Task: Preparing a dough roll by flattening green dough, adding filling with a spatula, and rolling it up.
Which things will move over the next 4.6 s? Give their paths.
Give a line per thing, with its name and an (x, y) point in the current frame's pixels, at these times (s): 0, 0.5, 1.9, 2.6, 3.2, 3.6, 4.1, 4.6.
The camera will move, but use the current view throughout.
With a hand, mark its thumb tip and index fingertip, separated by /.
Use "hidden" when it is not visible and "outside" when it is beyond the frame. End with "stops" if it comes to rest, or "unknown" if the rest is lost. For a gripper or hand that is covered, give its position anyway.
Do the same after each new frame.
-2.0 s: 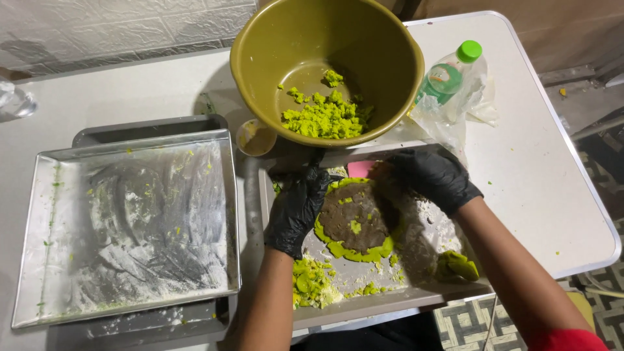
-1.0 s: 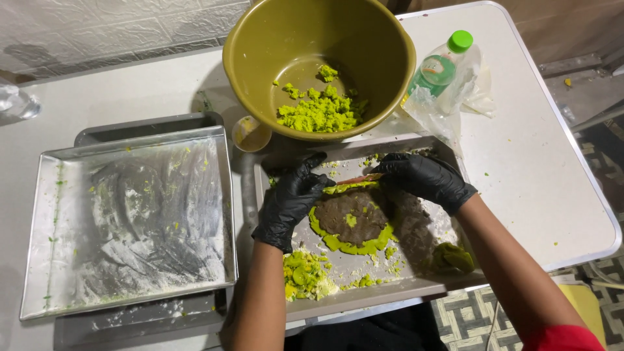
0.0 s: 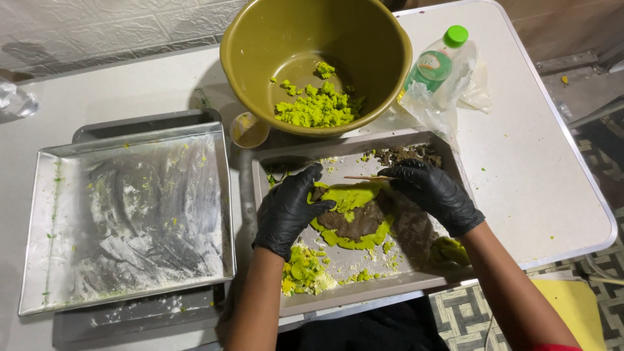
pink spatula: (371, 178) (347, 182) (313, 201) (421, 149) (432, 146) (391, 163) (366, 177) (371, 188)
left hand: (332, 204)/(321, 166) (325, 206)/(324, 182) (289, 180)/(284, 158) (336, 212)/(336, 192) (359, 206)/(364, 183) (355, 209)/(356, 178) (358, 199)/(349, 168) (352, 189)/(350, 164)
right hand: (392, 183)/(384, 172) (361, 169)/(359, 166) (332, 174)/(328, 172) (425, 162)/(421, 146) (432, 169)/(431, 153) (409, 174)/(407, 155) (380, 181)/(383, 173) (392, 186)/(383, 177)

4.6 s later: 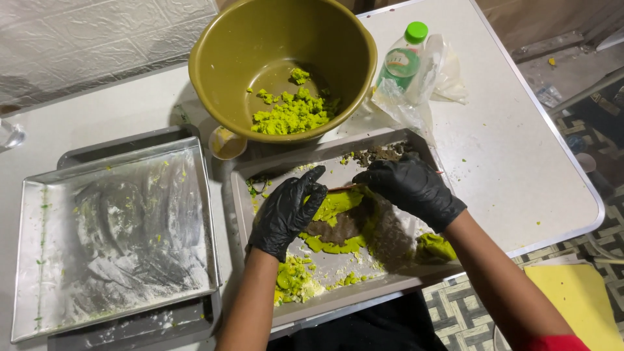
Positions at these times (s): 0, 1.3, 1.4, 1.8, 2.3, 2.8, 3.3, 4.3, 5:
pink spatula: (345, 188) (350, 175) (346, 179) (343, 186) (348, 187) (350, 187) (347, 184) (374, 153) (378, 154)
left hand: (324, 192)/(322, 167) (306, 190)/(328, 180) (320, 192)/(323, 168) (323, 217)/(319, 184) (316, 211)/(320, 188) (319, 210)/(318, 185) (327, 215)/(328, 186) (363, 211)/(368, 184) (363, 211)/(372, 186)
right hand: (366, 185)/(356, 177) (373, 175)/(359, 164) (366, 180)/(356, 169) (368, 186)/(356, 178) (370, 193)/(359, 180) (369, 196)/(361, 180) (368, 192)/(360, 175) (388, 180)/(387, 155) (391, 176)/(392, 153)

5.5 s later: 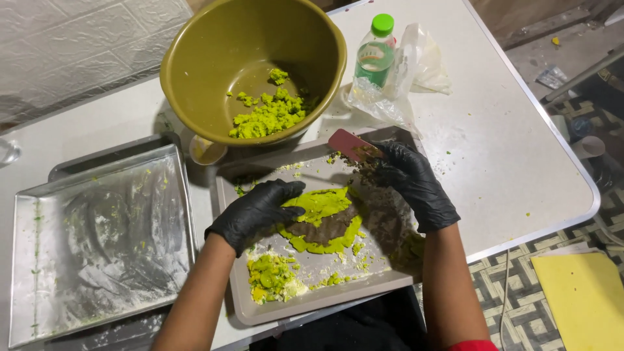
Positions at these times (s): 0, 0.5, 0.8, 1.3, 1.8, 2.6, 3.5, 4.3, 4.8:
pink spatula: (357, 148) (331, 169) (320, 186) (325, 185) (316, 179) (328, 172) (325, 196) (319, 200) (321, 200)
green dough sheet with brown filling: (322, 219) (318, 218) (318, 222) (319, 224) (308, 215) (313, 217) (314, 223) (306, 225) (311, 226)
left hand: (306, 215)/(310, 188) (304, 215)/(307, 191) (302, 218)/(306, 195) (300, 227)/(300, 201) (288, 213)/(291, 190) (297, 215)/(291, 187) (289, 213)/(291, 196) (284, 215)/(291, 199) (287, 218)/(293, 203)
right hand: (367, 174)/(367, 147) (353, 178)/(346, 160) (344, 195)/(333, 181) (344, 195)/(334, 178) (337, 188)/(327, 174) (349, 173)/(342, 160) (349, 199)/(336, 184) (339, 199)/(325, 189) (345, 196)/(331, 186)

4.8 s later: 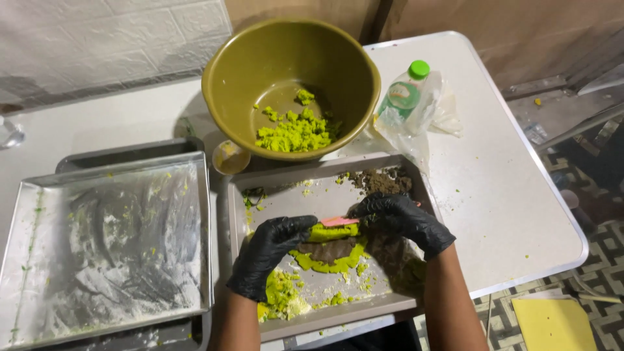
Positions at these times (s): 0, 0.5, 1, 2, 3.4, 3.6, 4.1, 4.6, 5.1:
pink spatula: (341, 221) (360, 194) (379, 183) (374, 182) (382, 181) (387, 178) (385, 172) (382, 172) (372, 181)
left hand: (307, 235)/(313, 221) (303, 240)/(310, 219) (303, 253)/(310, 234) (331, 234)/(337, 215) (356, 232)/(368, 212) (364, 238)/(366, 221) (363, 232)/(367, 214) (363, 231)/(363, 209) (317, 238)/(318, 206)
right hand: (366, 220)/(351, 209) (388, 207)/(375, 190) (397, 202)/(399, 190) (386, 202)/(389, 185) (397, 201)/(399, 187) (394, 197)/(404, 186) (395, 192)/(401, 182) (392, 193)/(399, 181) (389, 198)/(388, 179)

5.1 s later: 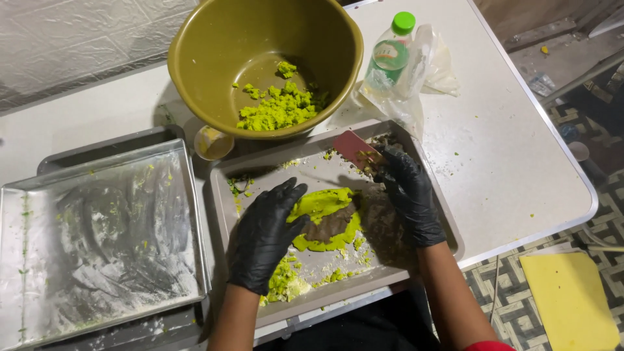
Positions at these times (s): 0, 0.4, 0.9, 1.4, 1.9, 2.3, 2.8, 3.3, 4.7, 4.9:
pink spatula: (362, 153) (341, 177) (308, 193) (303, 178) (280, 208) (288, 221) (304, 196) (320, 197) (338, 219) (342, 212)
green dough sheet with brown filling: (324, 218) (318, 220) (312, 223) (313, 218) (314, 220) (316, 225) (323, 220) (328, 225) (325, 236) (325, 237)
left hand: (310, 217)/(308, 185) (296, 220)/(293, 195) (295, 214)/(290, 199) (273, 197)/(263, 177) (264, 190)/(259, 181) (278, 200)/(274, 187) (307, 231)/(297, 190) (294, 212)/(280, 175) (317, 239)/(313, 205) (320, 238)/(317, 203)
right hand: (382, 169)/(379, 150) (365, 179)/(357, 174) (329, 207)/(326, 202) (325, 172)/(311, 161) (289, 199)/(283, 190) (309, 211)/(301, 209) (334, 183)/(316, 181) (345, 184)/(333, 179) (368, 218)/(353, 220) (371, 212)/(354, 215)

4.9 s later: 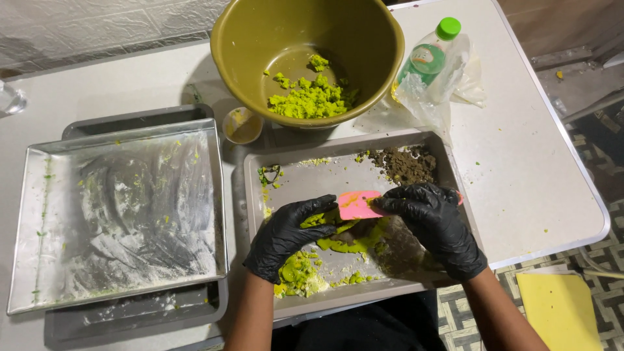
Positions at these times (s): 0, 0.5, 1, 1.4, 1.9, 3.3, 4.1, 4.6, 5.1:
pink spatula: (363, 205) (394, 163) (407, 158) (406, 158) (413, 158) (406, 162) stops
left hand: (339, 228)/(338, 194) (354, 235)/(350, 179) (357, 226)/(367, 194) (367, 221)/(373, 196) (373, 219)/(381, 198) (333, 236)/(338, 197) (323, 231)/(328, 209) (355, 220)/(365, 193) (365, 226)/(369, 182)
right hand: (392, 208)/(374, 209) (405, 178)/(404, 166) (414, 176)/(422, 162) (415, 177)/(424, 163) (418, 176)/(428, 165) (417, 180)/(425, 168) (417, 182)/(424, 169) (413, 179)/(419, 168) (412, 177)/(417, 164)

